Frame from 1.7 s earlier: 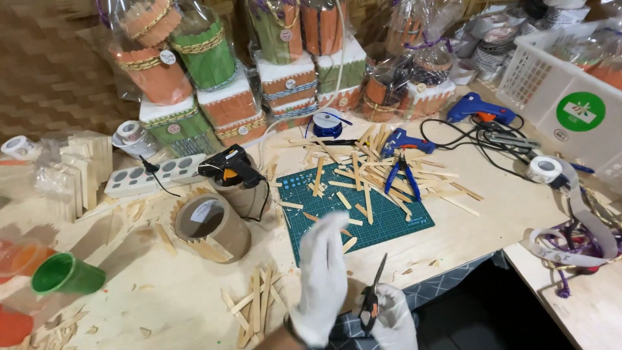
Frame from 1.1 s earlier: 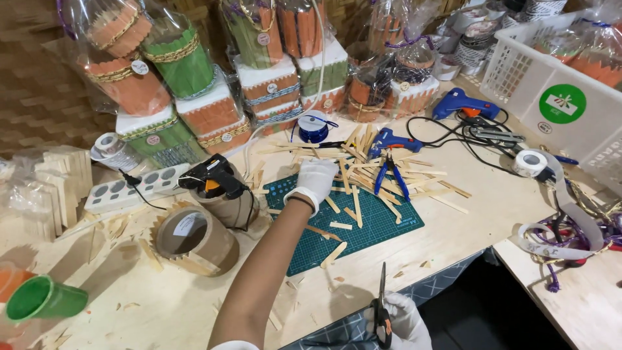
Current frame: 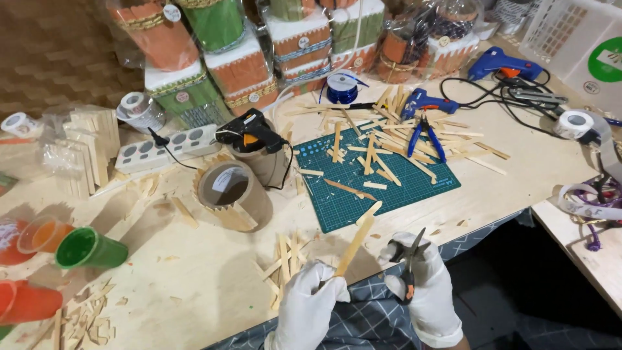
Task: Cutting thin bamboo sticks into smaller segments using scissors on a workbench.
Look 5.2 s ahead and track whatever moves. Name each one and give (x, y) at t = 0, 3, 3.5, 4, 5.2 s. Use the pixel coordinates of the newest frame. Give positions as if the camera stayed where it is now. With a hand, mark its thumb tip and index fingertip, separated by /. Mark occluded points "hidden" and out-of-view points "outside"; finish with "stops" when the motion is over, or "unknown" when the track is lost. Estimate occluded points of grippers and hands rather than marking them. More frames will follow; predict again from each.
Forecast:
black scissors with orange accents: (409, 262) (374, 246) (412, 213) (433, 206) (414, 254)
flat pale bamboo stick: (356, 243) hidden hidden (355, 277) (352, 292)
right hand: (385, 277)/(399, 236) (351, 261)/(372, 193) (387, 228)/(396, 189) (406, 217)/(418, 186) (381, 262)/(394, 213)

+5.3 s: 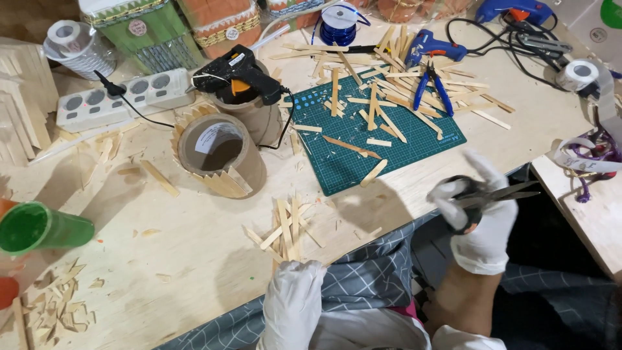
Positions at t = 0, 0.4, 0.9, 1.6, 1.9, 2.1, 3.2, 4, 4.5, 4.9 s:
black scissors with orange accents: (478, 199) (479, 194) (451, 211) (398, 267) (387, 257) (382, 258) (374, 268) (421, 221) (456, 215) (468, 209)
flat pale bamboo stick: (350, 249) (322, 231) (339, 233) (370, 254) (369, 255) (366, 255) (363, 263) (291, 224) hidden hidden
left hand: (317, 272)/(319, 270) (324, 272)/(327, 281) (341, 269)/(345, 278) (351, 283)/(359, 297) (354, 287)/(357, 308) (353, 290)/(351, 306) (359, 277)/(353, 287) (286, 238)/(298, 230) (289, 216)/(292, 197) (360, 146)/(353, 170)
right hand: (434, 197)/(467, 153) (444, 219)/(490, 149) (448, 210)/(469, 186) (382, 288)/(375, 250) (369, 276)/(374, 262) (361, 279)/(362, 251) (361, 299)/(351, 273) (420, 237)/(396, 227) (460, 230)/(441, 206) (461, 219)/(435, 222)

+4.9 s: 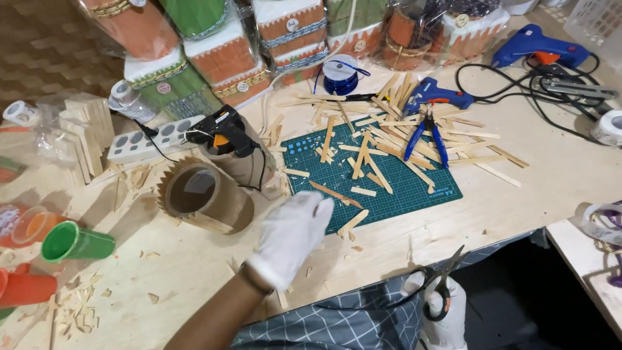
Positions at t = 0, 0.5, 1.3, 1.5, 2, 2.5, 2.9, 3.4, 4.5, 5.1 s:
black scissors with orange accents: (442, 277) (437, 278) (356, 308) (347, 311) (338, 311) (344, 312) (345, 304) (378, 283) (456, 295) (456, 293)
flat pale bamboo stick: (362, 156) (361, 149) (338, 287) (332, 296) (327, 299) (331, 305) (334, 305) (265, 262) hidden hidden
bunch of pale bamboo sticks: (392, 146) (392, 146) (392, 146) (392, 146) (392, 146) (392, 146) (392, 146) (392, 146) (392, 146) (408, 167)
left hand: (324, 201)/(318, 222) (347, 159)/(338, 155) (324, 308)/(328, 305) (319, 313)/(320, 315) (317, 322)/(321, 313) (319, 329)/(322, 321) (321, 330)/(324, 326) (271, 273)/(254, 280) (373, 153)/(389, 151) (367, 155)/(381, 161)
right hand: (428, 289)/(410, 285) (419, 297)/(426, 290) (346, 328)/(351, 299) (332, 332)/(343, 305) (325, 332)/(339, 313) (330, 330)/(341, 309) (333, 324)/(337, 300) (370, 297)/(371, 282) (444, 306)/(456, 304) (444, 304)/(456, 300)

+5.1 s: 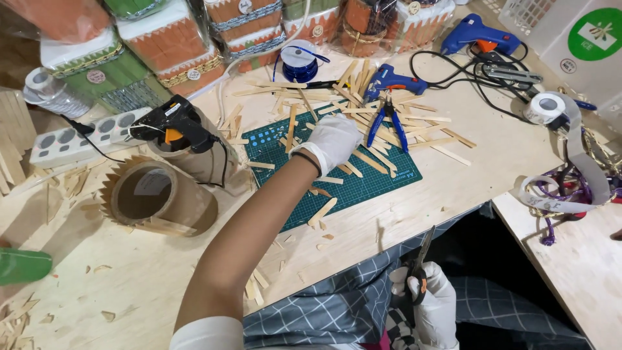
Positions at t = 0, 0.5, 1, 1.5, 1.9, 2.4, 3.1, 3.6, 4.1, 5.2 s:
black scissors with orange accents: (419, 265) (421, 266) (422, 270) (414, 266) (412, 267) (406, 265) (368, 289) (328, 310) (315, 308) (310, 312)
flat pale bamboo stick: hidden hidden hidden hidden hidden hidden (332, 270) (311, 296) (305, 289) (305, 302)
bunch of pale bamboo sticks: (369, 151) (370, 156) (365, 160) (353, 167) stops
left hand: (329, 141)/(344, 146) (342, 125)/(362, 128) (343, 138)/(360, 136) (334, 144)/(340, 154) (321, 143)/(326, 144) (302, 146)/(307, 157) (312, 279)/(305, 296) (293, 316)/(298, 314) (296, 311)/(291, 312) (297, 321)/(291, 333)
right hand: (409, 277)/(419, 272) (412, 276)/(423, 275) (412, 279)/(422, 277) (405, 277)/(414, 276) (404, 277)/(412, 275) (398, 276)/(405, 275) (359, 309)/(360, 264) (319, 337)/(327, 291) (305, 330)/(307, 292) (303, 336)/(304, 300)

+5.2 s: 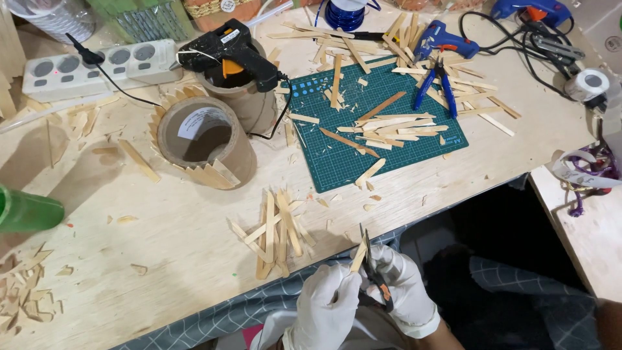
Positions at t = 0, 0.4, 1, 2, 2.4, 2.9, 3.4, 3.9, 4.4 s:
black scissors with orange accents: (371, 267) (372, 265) (388, 253) (419, 221) (450, 211) (482, 220) (485, 221) (481, 234) (401, 245)
flat pale bamboo stick: (358, 259) (360, 261) (372, 269) (295, 233) (270, 221) hidden hidden hidden hidden
flat pale bamboo stick: (356, 54) (356, 54) (356, 54) (356, 54) (356, 54) (353, 60) (350, 65) (355, 115) (364, 214)
left hand: (349, 277)/(345, 288) (352, 279)/(345, 292) (352, 283)/(347, 299) (318, 257)/(317, 262) (287, 224)/(265, 222) (355, 69)/(369, 61) (334, 55)/(339, 64) (345, 53)/(352, 62) (357, 228)/(358, 248)
right hand: (367, 289)/(361, 257) (368, 287)/(363, 256) (379, 270)/(375, 247) (389, 223)/(418, 189) (428, 206)/(452, 201) (461, 219)/(473, 206) (465, 222)/(474, 209) (459, 235)/(473, 222) (399, 262)/(402, 251)

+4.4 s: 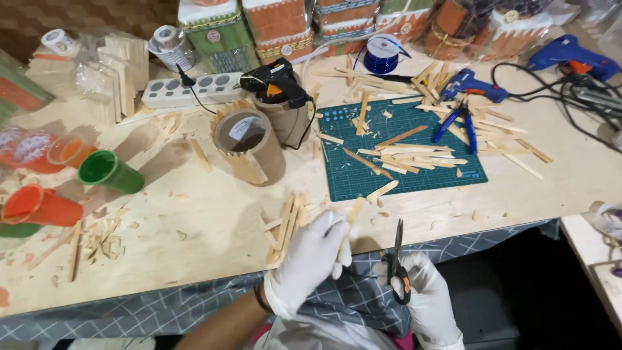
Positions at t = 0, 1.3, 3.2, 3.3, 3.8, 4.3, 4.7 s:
black scissors with orange accents: (396, 261) (342, 292) (448, 245) (444, 245) (442, 223) (464, 247) (463, 252)
flat pale bamboo stick: (353, 214) (323, 261) (293, 213) (295, 213) hidden hidden hidden
left hand: (345, 225)/(343, 241) (324, 276)/(302, 291) (300, 230)/(300, 238) (302, 226)/(297, 234) (333, 184)/(328, 202) (348, 122)/(352, 122) (363, 122)/(360, 122)
right hand: (391, 276)/(396, 267) (348, 298)/(344, 278) (446, 255)/(447, 248) (444, 252)/(446, 235) (467, 244)/(422, 224) (492, 264)/(442, 248) (489, 267)/(440, 251)

